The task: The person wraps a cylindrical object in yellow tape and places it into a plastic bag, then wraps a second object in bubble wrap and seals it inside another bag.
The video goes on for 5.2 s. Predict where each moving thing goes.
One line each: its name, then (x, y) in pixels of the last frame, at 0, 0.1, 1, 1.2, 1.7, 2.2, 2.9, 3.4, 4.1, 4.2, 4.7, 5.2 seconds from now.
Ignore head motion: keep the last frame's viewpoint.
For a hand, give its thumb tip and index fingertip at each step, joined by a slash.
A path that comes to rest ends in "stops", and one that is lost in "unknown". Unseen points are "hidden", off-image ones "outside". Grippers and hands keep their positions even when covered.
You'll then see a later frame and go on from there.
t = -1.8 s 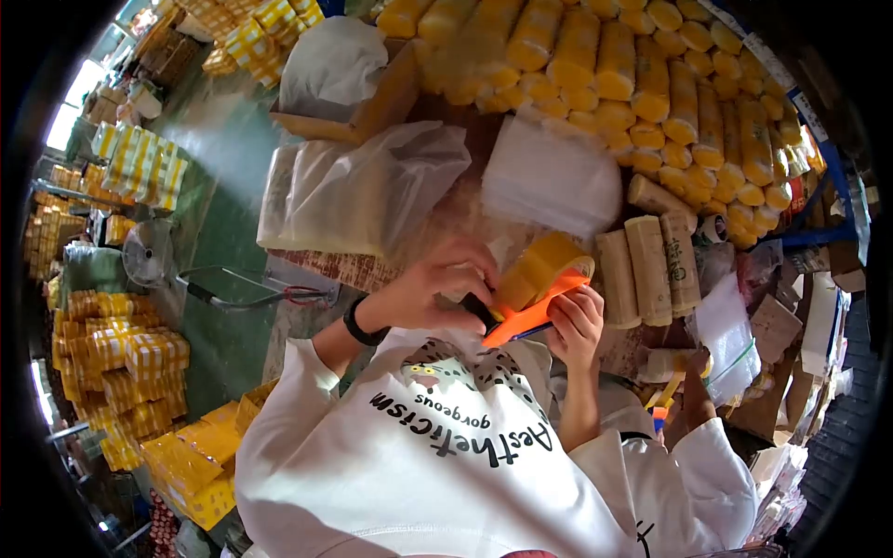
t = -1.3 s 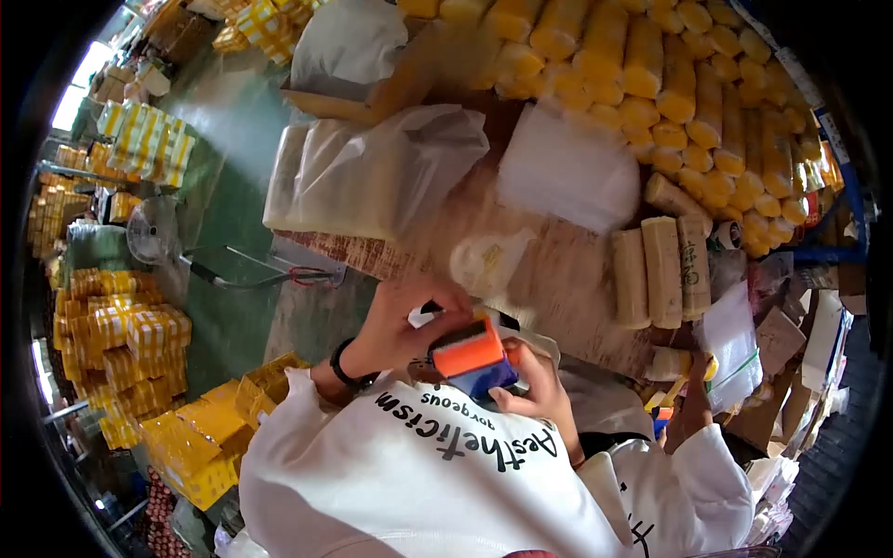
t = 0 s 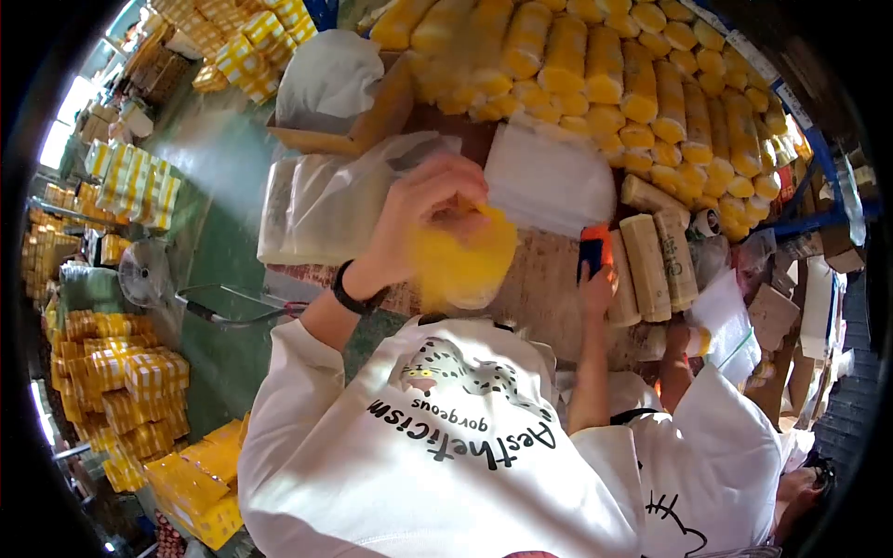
orange and blue tape dispenser with yellow tape: (596, 255) (584, 266) (576, 285) stops
bubble-wrapped cylindrical package: (472, 286) (472, 286) (472, 286) (472, 286) (479, 276) (476, 275) (485, 271) (485, 264) stops
strip of yellow tape: (465, 255) (499, 210) (590, 271) (679, 231) (569, 193) (549, 233) (544, 267) (482, 323) (492, 269) stops
left hand: (480, 222)/(481, 200) (479, 211)/(484, 192) (454, 274)/(456, 216) (472, 295)/(460, 257) (463, 283)/(462, 272) (479, 300)/(481, 282) (486, 300)/(486, 285) (489, 277)/(491, 260) (479, 284)/(484, 268) (476, 284)/(482, 269) stops
right hand: (589, 263)/(604, 267) (577, 280)/(589, 279) (632, 283)/(661, 244) (606, 279)/(669, 250) (490, 273)/(538, 221) (503, 267)/(542, 237) (545, 294)/(546, 281) (508, 314)/(503, 298) (510, 241)/(513, 234) (508, 238)/(511, 232) (498, 237)/(502, 232) (500, 239)/(501, 234)

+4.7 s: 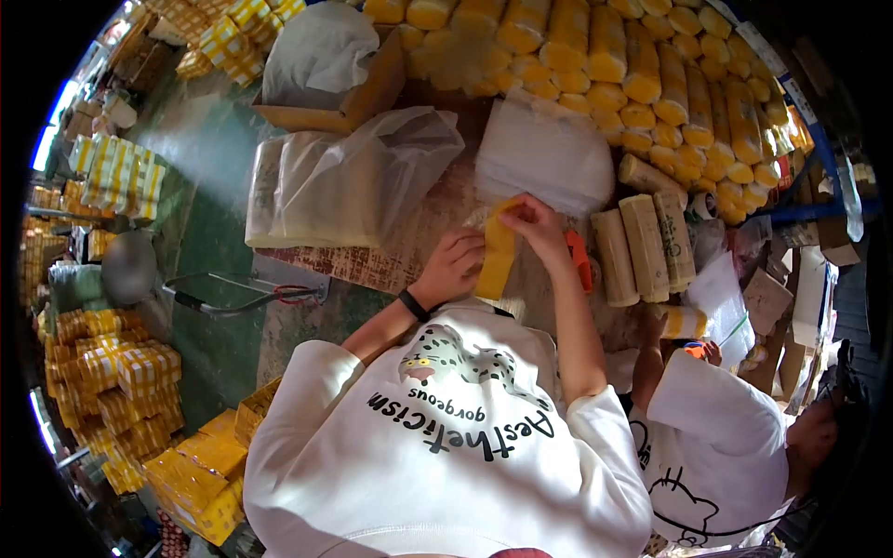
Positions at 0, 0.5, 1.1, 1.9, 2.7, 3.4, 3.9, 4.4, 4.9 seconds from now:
bubble-wrapped cylindrical package: (488, 241) (489, 244) (492, 243) (488, 250) (483, 240) (456, 236) (460, 248) (462, 241) (453, 248)
strip of yellow tape: (495, 251) (495, 249) (494, 246) (490, 254) (486, 244) (457, 227) (462, 242) (462, 232) (453, 246)
left hand: (475, 264)/(487, 253) (475, 266)/(490, 253) (475, 270)/(487, 258) (470, 276)/(476, 268) (457, 279)/(462, 260) (446, 248)/(448, 242) (455, 261)/(438, 249) (457, 257)/(439, 246) (428, 266)/(418, 260)
right hand: (502, 215)/(505, 209) (504, 217)/(503, 211) (511, 197)/(513, 197) (519, 208)/(530, 197) (481, 206)/(483, 192) (460, 185)/(459, 181) (466, 190)/(464, 187) (450, 223)/(456, 193) (454, 278)/(461, 216)

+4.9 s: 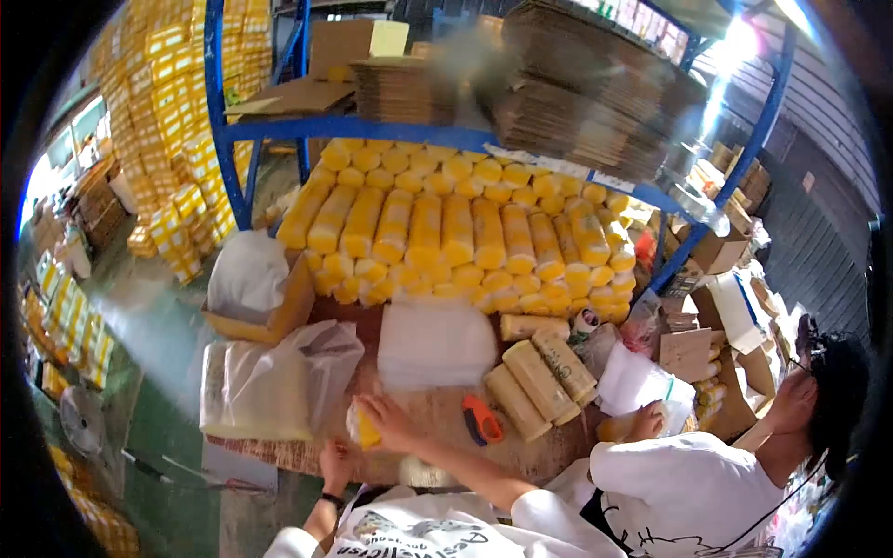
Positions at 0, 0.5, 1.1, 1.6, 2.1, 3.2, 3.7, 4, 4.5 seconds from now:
bubble-wrapped cylindrical package: (363, 424) (377, 422) (382, 421) (383, 429) (402, 397) (335, 454) (375, 454) (394, 445) (383, 442)
left hand: (352, 446)/(344, 442) (396, 431)/(379, 397) (398, 432)/(379, 390) (387, 451)/(377, 403) (408, 405)/(406, 371) (339, 475)/(293, 441) (346, 465)/(329, 444) (370, 439)/(348, 417) (439, 448)/(439, 416)
right hand: (369, 447)/(361, 399) (377, 455)/(382, 416) (464, 443)/(476, 429) (468, 440)/(487, 422) (466, 436)/(487, 418) (470, 434)/(481, 421) (472, 432)/(484, 420) (476, 434)/(487, 424) (466, 438)/(479, 425)

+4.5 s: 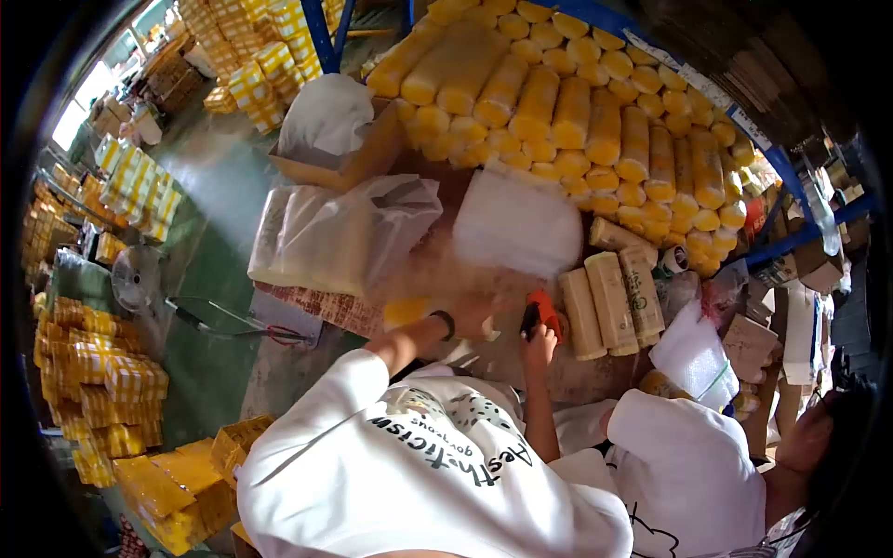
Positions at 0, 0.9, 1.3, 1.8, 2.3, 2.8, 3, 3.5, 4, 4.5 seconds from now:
orange and blue tape dispenser with yellow tape: (540, 315) (530, 317) (524, 308) (445, 319) (436, 315) (437, 318) (433, 312) (437, 333) (436, 322) (497, 306)
bubble-wrapped cylindrical package: (435, 317) (398, 312) (397, 314) (376, 304) stops
strip of yellow tape: hidden hidden hidden hidden hidden hidden hidden (386, 356) (332, 319) (428, 386)
left hand: (491, 338)/(502, 303) (406, 325)/(393, 296) (405, 320)/(401, 310) (398, 325)/(412, 288) (388, 338)/(393, 312) (405, 381)/(403, 328) (386, 342)/(385, 307) (372, 358)/(363, 362) (312, 320)/(286, 316) (412, 393)/(418, 398)
right hand: (521, 334)/(538, 325) (505, 328)/(528, 310) (519, 322)/(534, 321) (472, 339)/(468, 328) (470, 331)/(467, 327) (466, 333)/(462, 332) (466, 327)/(466, 327) (464, 347)/(457, 336) (460, 349)/(463, 331) (499, 308)/(504, 312)

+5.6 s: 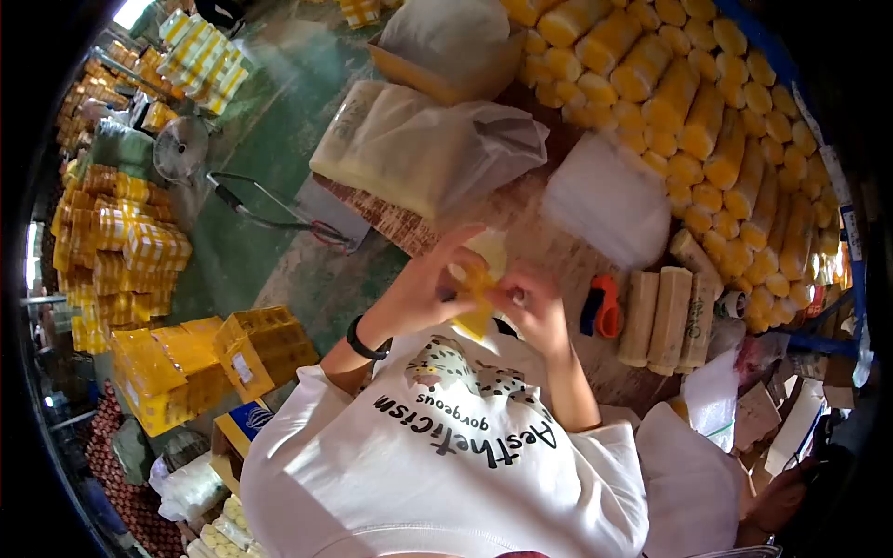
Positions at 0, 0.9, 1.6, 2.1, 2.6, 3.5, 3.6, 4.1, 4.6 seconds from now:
bubble-wrapped cylindrical package: (481, 257) (481, 249) (484, 256) (484, 258) (483, 261) (467, 231) (472, 238) (467, 253) (469, 242)
strip of yellow tape: (474, 303) (504, 284) (485, 260) (487, 266) (481, 265) (469, 231) (472, 238) hidden hidden
left hand: (477, 311)/(483, 237) (484, 272)/(481, 251) (478, 278)/(479, 249) (486, 280)/(475, 246) (474, 290)/(483, 240) (454, 228)/(466, 204) (476, 246)/(475, 211) (451, 255)/(457, 221) (515, 284)/(516, 210)
right hand: (490, 301)/(500, 296) (503, 271)/(506, 261) (482, 249)/(506, 253) (489, 234)/(513, 217) (492, 300)/(494, 299) (502, 270)/(499, 257) (512, 249)/(513, 234) (457, 273)/(468, 227) (608, 301)/(619, 292)

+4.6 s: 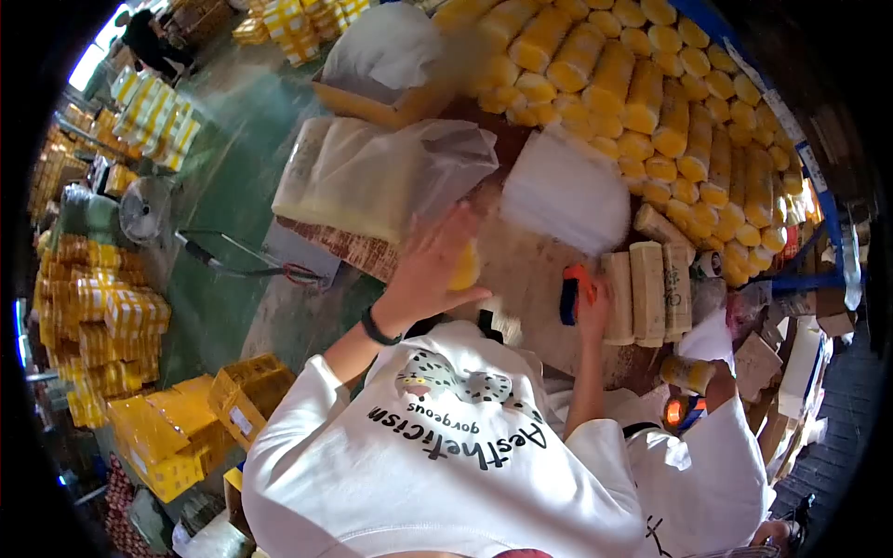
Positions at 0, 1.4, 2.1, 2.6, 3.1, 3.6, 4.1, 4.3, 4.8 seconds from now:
orange and blue tape dispenser with yellow tape: (575, 296) (483, 347) (449, 341) (455, 322) (492, 251) (490, 298) (477, 294) (480, 292) (474, 299)
bubble-wrapped cylindrical package: (460, 265) (460, 265) (460, 265) (439, 230) (449, 239) (409, 274) (428, 263) (442, 254) (438, 251)
left hand: (485, 288)/(472, 218) (408, 166)/(405, 166) (443, 204)/(445, 204) (413, 250)/(457, 218) (436, 247)/(460, 191) (387, 291)/(379, 246) (405, 291)/(389, 252) (408, 278)/(400, 242) (465, 304)/(467, 288)
right hand: (582, 287)/(591, 277) (490, 376)/(504, 361) (448, 363)/(457, 362) (458, 334)/(466, 332) (497, 251)/(506, 257) (498, 302)/(505, 296) (478, 306)/(489, 287) (481, 310)/(493, 293) (465, 333)/(481, 299)

